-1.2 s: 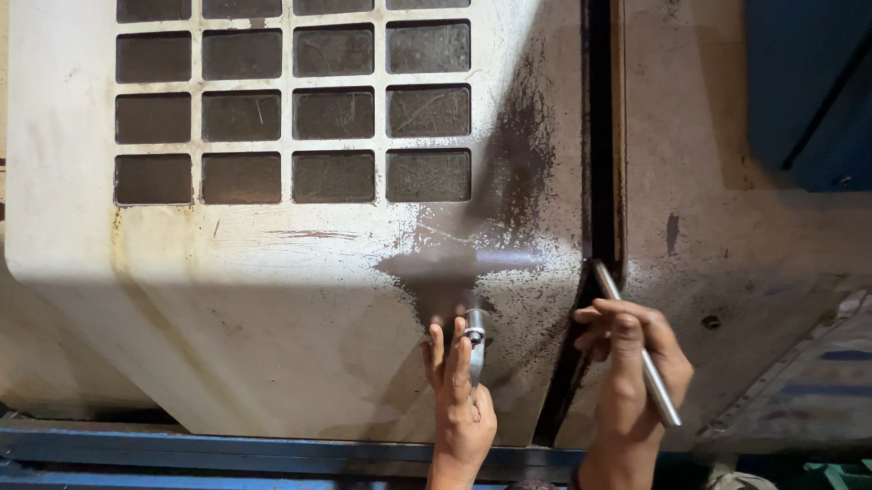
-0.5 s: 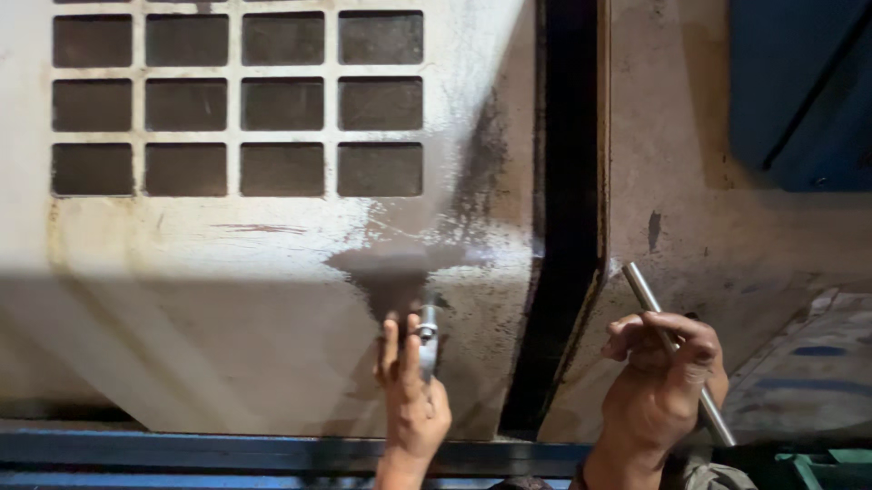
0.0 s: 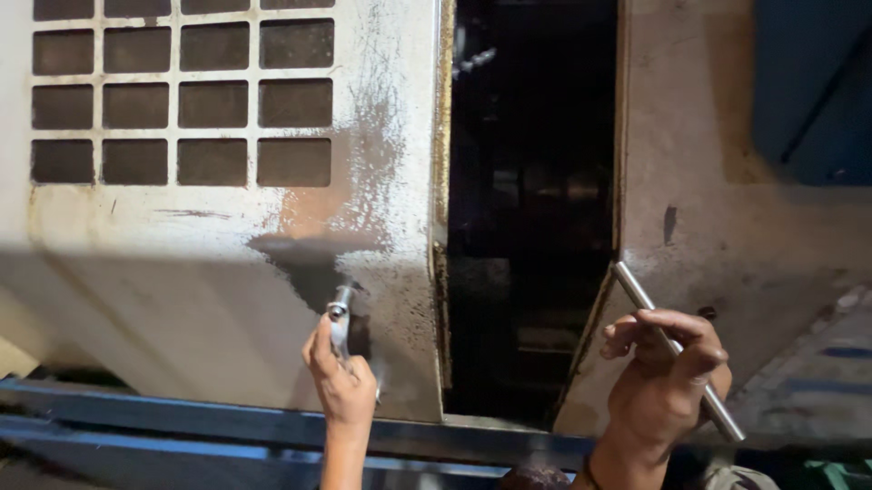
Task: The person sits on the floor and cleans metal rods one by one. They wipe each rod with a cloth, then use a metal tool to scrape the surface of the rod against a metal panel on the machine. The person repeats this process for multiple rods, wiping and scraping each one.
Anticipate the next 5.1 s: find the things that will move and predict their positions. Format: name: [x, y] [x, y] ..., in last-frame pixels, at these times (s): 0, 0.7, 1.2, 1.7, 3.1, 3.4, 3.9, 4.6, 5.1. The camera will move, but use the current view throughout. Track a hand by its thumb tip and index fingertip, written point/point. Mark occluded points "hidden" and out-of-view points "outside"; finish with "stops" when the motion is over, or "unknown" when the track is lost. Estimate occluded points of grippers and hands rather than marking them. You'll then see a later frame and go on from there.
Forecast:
white sliding machine door with grid window: [191, 215] [232, 236] [248, 227] stops
shiny steel rod: [677, 350] [512, 318] [473, 220] [505, 212] [482, 193] stops
shiny steel rod: hidden [434, 190] [455, 193] [506, 191] [469, 215] stops
left hand: [345, 354]/[321, 319] [332, 361]/[329, 352] [328, 367]/[325, 360] [324, 371]/[323, 367] [329, 370]/[326, 365] [329, 373]/[326, 366] [325, 371]/[323, 367] stops
right hand: [720, 356]/[645, 318] [486, 264]/[461, 274] [456, 184]/[446, 178] [549, 177]/[507, 185] [446, 218]/[495, 188] stops

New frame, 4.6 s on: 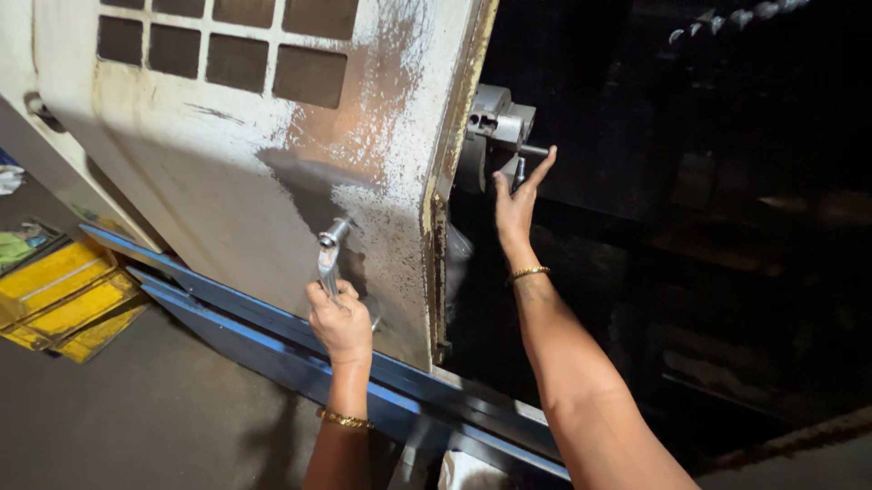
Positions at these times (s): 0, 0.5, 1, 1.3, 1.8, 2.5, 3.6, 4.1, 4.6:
white sliding machine door with grid window: [234, 132] [234, 132] [234, 132] [234, 132] [301, 157] [248, 151] [285, 136] [340, 171] [340, 171]
shiny steel rod: [519, 173] [520, 170] [576, 194] outside hidden outside [457, 300] [451, 461] outside
left hand: [337, 292]/[335, 287] [340, 287]/[338, 282] [349, 269]/[344, 266] [355, 262]/[350, 255] [371, 269]/[364, 263] [407, 272]/[404, 273] [423, 309]/[428, 296] [429, 445]/[442, 405] outside
right hand: [496, 175]/[560, 150] [495, 175]/[559, 146] [558, 200]/[562, 191] outside unknown

